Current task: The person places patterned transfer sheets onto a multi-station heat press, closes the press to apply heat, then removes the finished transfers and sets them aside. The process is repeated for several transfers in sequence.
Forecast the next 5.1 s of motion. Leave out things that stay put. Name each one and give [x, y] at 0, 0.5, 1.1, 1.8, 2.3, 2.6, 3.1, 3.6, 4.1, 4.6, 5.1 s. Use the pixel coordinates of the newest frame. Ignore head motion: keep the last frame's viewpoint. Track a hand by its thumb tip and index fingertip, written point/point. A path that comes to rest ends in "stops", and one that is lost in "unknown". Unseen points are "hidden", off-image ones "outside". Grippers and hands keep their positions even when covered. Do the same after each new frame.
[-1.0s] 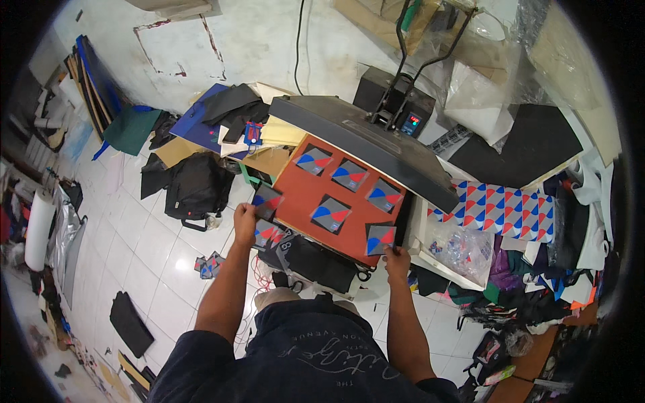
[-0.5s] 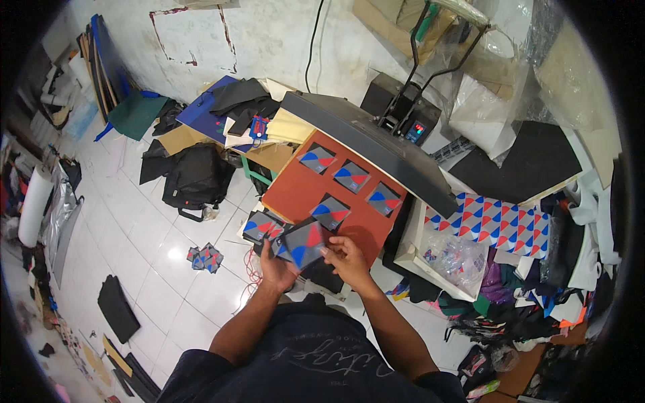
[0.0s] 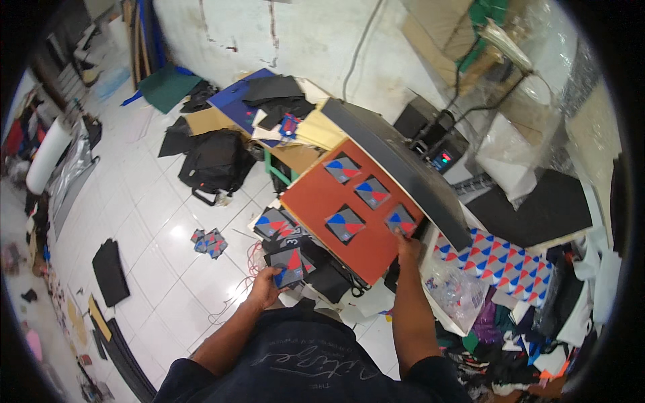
grey square patch with red and blue pattern: [285, 268] [265, 265] [262, 267] [268, 269] [266, 257] [247, 238] [193, 247] hidden hidden hidden hidden
grey square patch with red and blue pattern: [288, 267] [269, 266] [265, 269] [271, 271] [270, 259] [251, 239] [195, 246] hidden hidden hidden hidden
grey square patch with red and blue pattern: [401, 221] [404, 223] [409, 228] [413, 229] [368, 233] [279, 223] [212, 233] hidden hidden hidden hidden
left hand: [280, 266]/[289, 261] [259, 269]/[269, 264] [254, 270]/[263, 266] [261, 271]/[268, 266] [261, 260]/[270, 256] [240, 240]/[253, 237] [189, 249]/[191, 248] [187, 287]/[187, 291] [201, 283]/[201, 285] [270, 218]/[270, 211] [337, 179]/[340, 166]
right hand: [401, 231]/[409, 240] [409, 227]/[410, 235] [412, 229]/[420, 232] [413, 234]/[422, 235] [377, 239]/[374, 236] [293, 226]/[292, 226] [220, 233]/[222, 235] [215, 274]/[222, 269] [258, 255]/[263, 252] [384, 202]/[393, 200] [381, 200]/[389, 197]

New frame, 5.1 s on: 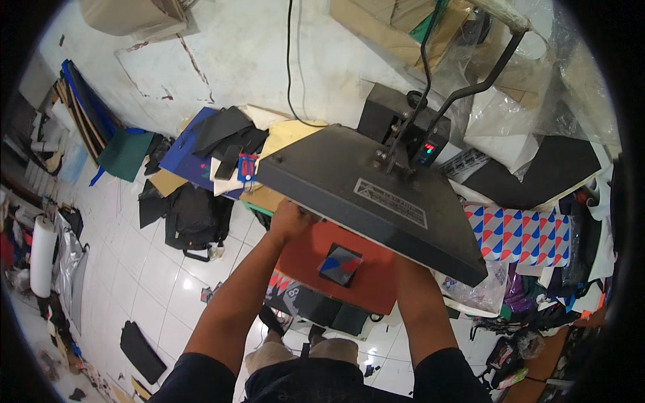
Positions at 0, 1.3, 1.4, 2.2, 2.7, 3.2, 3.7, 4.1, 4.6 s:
grey square patch with red and blue pattern: hidden [321, 229] [333, 246] [343, 267] [291, 301] [241, 335] [209, 334] [209, 323] hidden
grey square patch with red and blue pattern: hidden hidden hidden [360, 221] [363, 221] [335, 255] [206, 321] [208, 317] hidden
grey square patch with red and blue pattern: [341, 265] [341, 265] [341, 265] [345, 271] [293, 305] [238, 338] [206, 335] [207, 323] hidden
left hand: [308, 216]/[306, 199] [324, 220]/[326, 207] [330, 239]/[331, 229] [340, 266]/[323, 248] [292, 309]/[289, 299] [233, 340]/[233, 335] [204, 334]/[203, 330] [207, 334]/[207, 337] [233, 393]/[238, 396]
right hand: [364, 216]/[371, 209] [366, 223]/[371, 216] [365, 222]/[371, 214] [360, 210]/[365, 202] [360, 204]/[364, 197] [343, 246]/[342, 236] [217, 310]/[219, 308] [219, 312]/[225, 307] [210, 302]/[216, 293]

